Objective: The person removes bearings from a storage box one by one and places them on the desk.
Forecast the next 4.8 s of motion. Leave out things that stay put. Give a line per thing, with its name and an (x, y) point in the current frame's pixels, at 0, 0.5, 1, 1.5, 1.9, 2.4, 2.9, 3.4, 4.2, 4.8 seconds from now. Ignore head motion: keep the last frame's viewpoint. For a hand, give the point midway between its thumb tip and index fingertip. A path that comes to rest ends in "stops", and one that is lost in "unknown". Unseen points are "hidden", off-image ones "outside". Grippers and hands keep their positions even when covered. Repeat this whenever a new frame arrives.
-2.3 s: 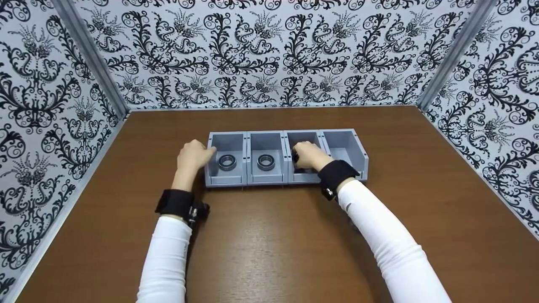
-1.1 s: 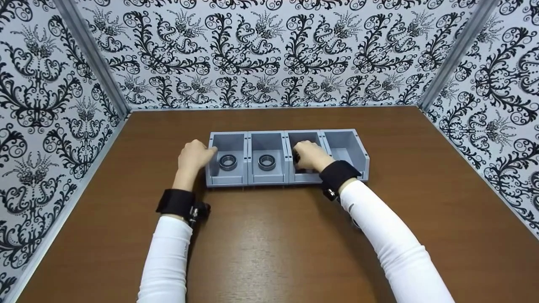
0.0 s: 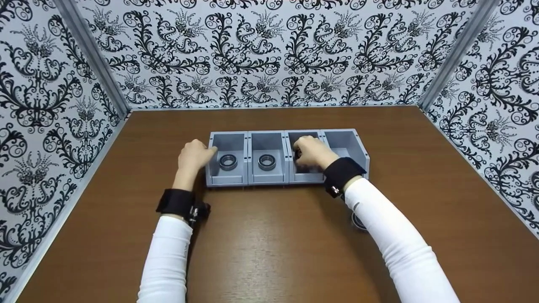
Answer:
black and steel ball bearing: (298, 154) (299, 152) (299, 149) (300, 147) (301, 146) (303, 145) (303, 145) (305, 148) (309, 159) (313, 168)
right hand: (301, 160) (299, 157) (298, 155) (298, 155) (298, 153) (299, 151) (300, 151) (302, 154) (305, 165) (309, 174)

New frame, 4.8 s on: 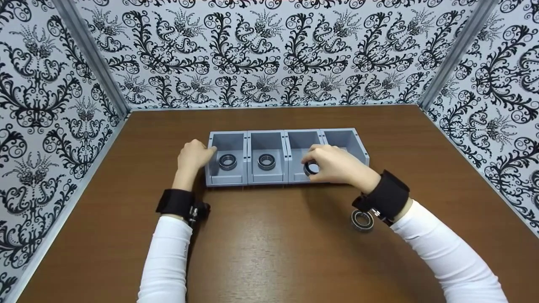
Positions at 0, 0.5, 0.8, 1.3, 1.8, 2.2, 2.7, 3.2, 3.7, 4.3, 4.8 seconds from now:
black and steel ball bearing: (312, 167) (313, 176) (314, 181) (314, 190) (315, 199) (315, 204) (314, 210) (313, 215) (313, 219) stops
right hand: (308, 173) (311, 181) (311, 186) (312, 195) (314, 205) (314, 210) (313, 217) (312, 222) stops

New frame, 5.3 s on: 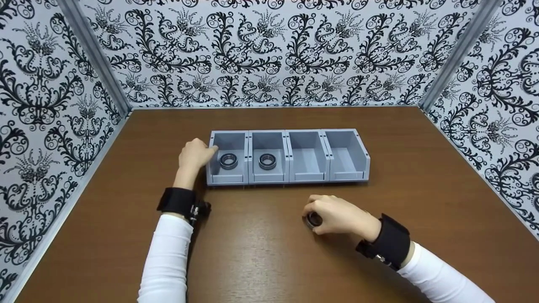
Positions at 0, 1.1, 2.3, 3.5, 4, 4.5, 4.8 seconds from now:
right hand: (312, 226) (311, 226) (321, 206) (360, 171) (368, 166) stops

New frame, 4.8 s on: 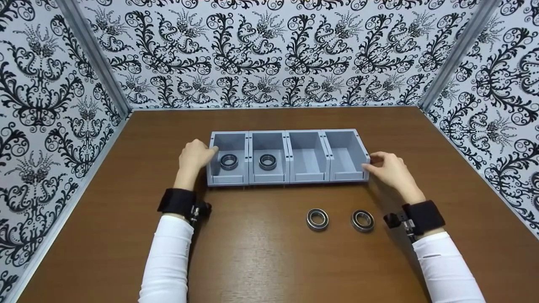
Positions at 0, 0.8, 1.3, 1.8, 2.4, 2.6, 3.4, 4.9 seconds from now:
left hand: (214, 153) (214, 156) (214, 155) (215, 155) (214, 154) (214, 155) (211, 152) (225, 140)

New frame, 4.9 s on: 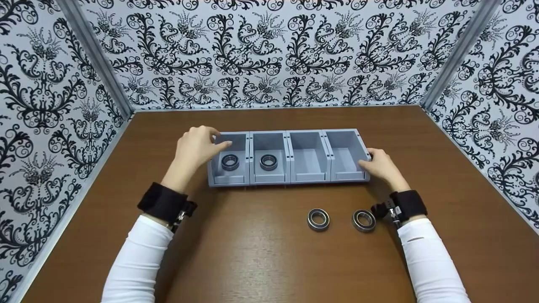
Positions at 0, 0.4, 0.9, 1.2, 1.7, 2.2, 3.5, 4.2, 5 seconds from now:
left hand: (226, 140) (238, 146) (249, 149) (260, 150) (270, 152) (274, 152) (278, 160) (274, 165) (275, 165)

